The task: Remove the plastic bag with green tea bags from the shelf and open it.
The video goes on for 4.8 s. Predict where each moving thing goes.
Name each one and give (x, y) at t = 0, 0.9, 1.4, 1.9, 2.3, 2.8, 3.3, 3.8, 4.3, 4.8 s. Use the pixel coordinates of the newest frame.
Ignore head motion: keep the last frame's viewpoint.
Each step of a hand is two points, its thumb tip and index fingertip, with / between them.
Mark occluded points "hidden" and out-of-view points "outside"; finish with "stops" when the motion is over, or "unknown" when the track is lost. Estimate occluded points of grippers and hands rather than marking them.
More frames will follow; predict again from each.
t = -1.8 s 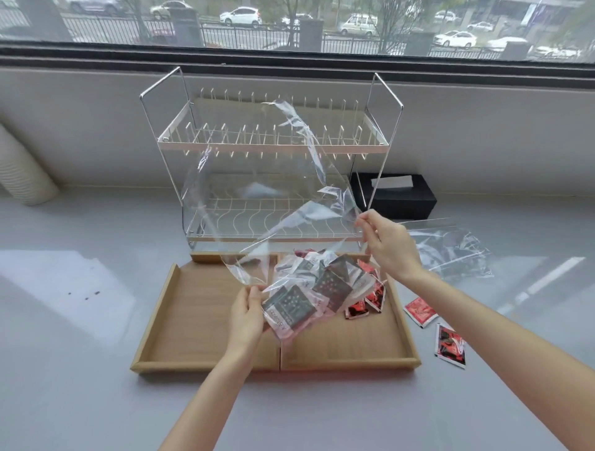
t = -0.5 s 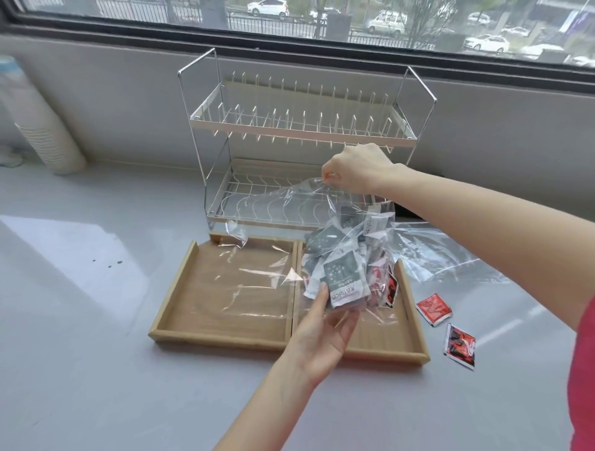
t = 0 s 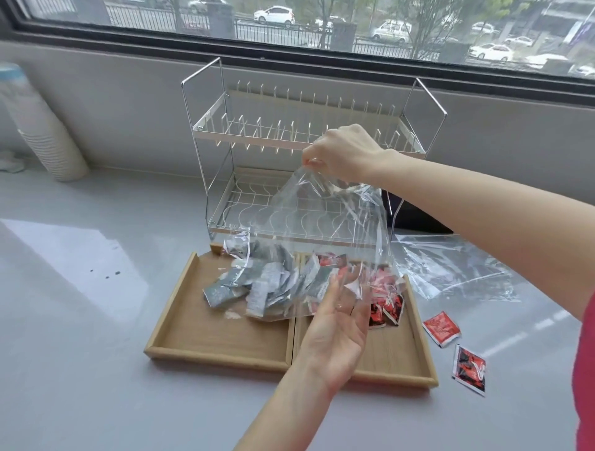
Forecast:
clear plastic bag: (311, 242) (324, 186) (282, 166) (292, 170) (291, 166) (353, 200) (363, 221) (422, 214) (509, 238) (451, 263)
left hand: (342, 274)/(360, 263) (347, 228)/(361, 206) (309, 224)/(321, 195) (320, 248)/(329, 231) (269, 239)/(278, 234) (293, 245)/(296, 239) (280, 235)/(282, 213) (345, 226)/(349, 211) (447, 205)/(458, 202) (419, 226)/(422, 219)
right hand: (306, 159)/(308, 163) (275, 64)/(269, 62) (235, 31)/(231, 29) (307, 82)/(304, 80) (398, 185)/(394, 187) (416, 235)/(403, 235) (439, 249)/(456, 220) (513, 254)/(508, 235) outside (524, 228)/(516, 226)

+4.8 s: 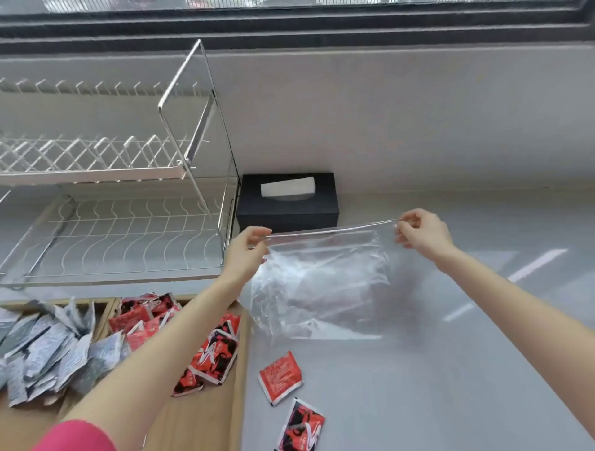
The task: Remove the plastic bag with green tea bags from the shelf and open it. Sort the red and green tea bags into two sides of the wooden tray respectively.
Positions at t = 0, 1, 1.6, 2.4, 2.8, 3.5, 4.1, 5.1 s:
bunch of green tea bags: (48, 352) (48, 352) (48, 352) (48, 352) (48, 352) (48, 352) (15, 350) (38, 351)
left hand: (259, 243)/(269, 231) (271, 257)/(267, 237) (138, 341)/(141, 306) (86, 394)/(89, 327) (100, 383)/(105, 326) (59, 408)/(66, 367) (2, 434)/(46, 354) (123, 436)/(130, 393)
right hand: (403, 223)/(398, 220) (353, 247)/(356, 225) (201, 336)/(214, 291) (85, 371)/(117, 326) (90, 371)/(121, 329) (19, 385)/(56, 350) (29, 404)/(41, 349) (134, 423)/(141, 401)

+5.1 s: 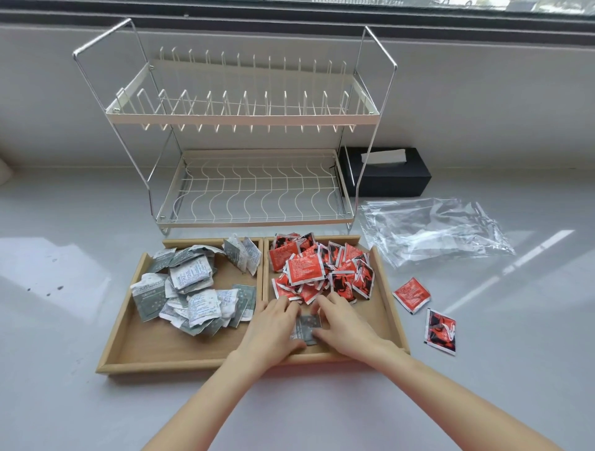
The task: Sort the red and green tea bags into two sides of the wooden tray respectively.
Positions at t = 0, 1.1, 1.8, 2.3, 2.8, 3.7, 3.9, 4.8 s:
bunch of green tea bags: (195, 288) (195, 288) (203, 297) (200, 301) (180, 303) stops
green tea bag: (306, 329) (230, 302) (232, 309) (234, 314) stops
red tea bag: (412, 295) (412, 295) (412, 295) (412, 295) (412, 295) (417, 292) (419, 297) (336, 284)
red and black tea bag: (441, 331) (441, 331) (441, 331) (441, 331) (441, 331) (433, 333) (431, 336) (376, 295)
left hand: (306, 334)/(300, 306) (220, 294)/(225, 285) (214, 292)/(207, 260) (217, 290)/(208, 256) (312, 292)/(299, 254) (427, 321)/(415, 300) (415, 340)/(416, 318) (328, 274)/(330, 276)
right hand: (312, 325)/(311, 311) (240, 294)/(239, 284) (220, 296)/(216, 267) (229, 293)/(227, 260) (336, 289)/(329, 253) (438, 318)/(420, 287) (439, 318)/(428, 298) (380, 285)/(372, 280)

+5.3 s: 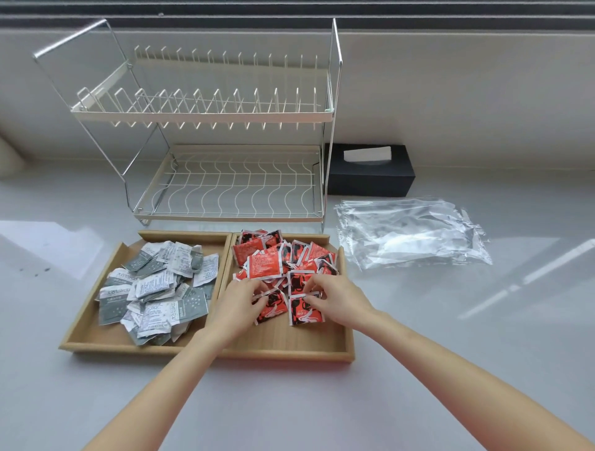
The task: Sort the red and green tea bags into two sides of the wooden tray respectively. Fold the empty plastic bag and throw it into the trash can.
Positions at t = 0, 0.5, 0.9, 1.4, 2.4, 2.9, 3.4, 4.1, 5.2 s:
clear plastic bag: (409, 232) (409, 232) (409, 232) (409, 232) (411, 233) (407, 230) (405, 228) (424, 212) (422, 220)
clear plastic bag: (409, 237) (409, 237) (409, 237) (409, 237) (411, 239) (403, 235) (402, 234) (417, 221) (419, 228)
pile of red tea bags: (282, 263) (284, 263) (286, 279) (288, 282) (291, 277) stops
red tea bag: (271, 304) (268, 308) (269, 324) stops
red and black tea bag: (306, 309) (305, 311) (306, 337) (309, 333) stops
left hand: (265, 291)/(266, 288) (289, 265)/(275, 236) (290, 285)/(277, 255) (311, 268)/(291, 238) (386, 235)/(374, 227) (389, 203)/(371, 186) (390, 209)/(386, 207) (405, 189)/(402, 188) (389, 208)/(375, 206)
right hand: (306, 293)/(305, 288) (295, 292)/(297, 249) (294, 316)/(297, 265) (298, 301)/(299, 257) (437, 255)/(437, 254) (424, 249)/(427, 246) (423, 249)/(431, 245) (453, 221)/(484, 232) (459, 209)/(432, 219)

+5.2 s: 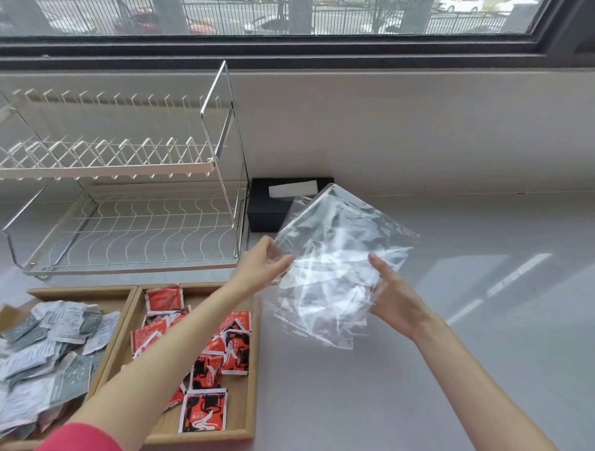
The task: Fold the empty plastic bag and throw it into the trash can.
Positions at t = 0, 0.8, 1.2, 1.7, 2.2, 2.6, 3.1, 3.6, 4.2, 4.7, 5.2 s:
clear plastic bag: (335, 265) (330, 298) (294, 323) outside outside outside outside outside outside outside outside
clear plastic bag: (332, 273) (330, 303) (292, 330) outside outside outside outside outside outside outside outside
left hand: (295, 255)/(282, 253) (283, 275)/(283, 274) (239, 300)/(239, 295) (37, 401)/(34, 411) outside outside outside outside outside outside outside
right hand: (363, 256)/(345, 263) (359, 283)/(356, 275) (327, 296)/(325, 282) (150, 409)/(170, 393) outside outside outside outside outside outside outside

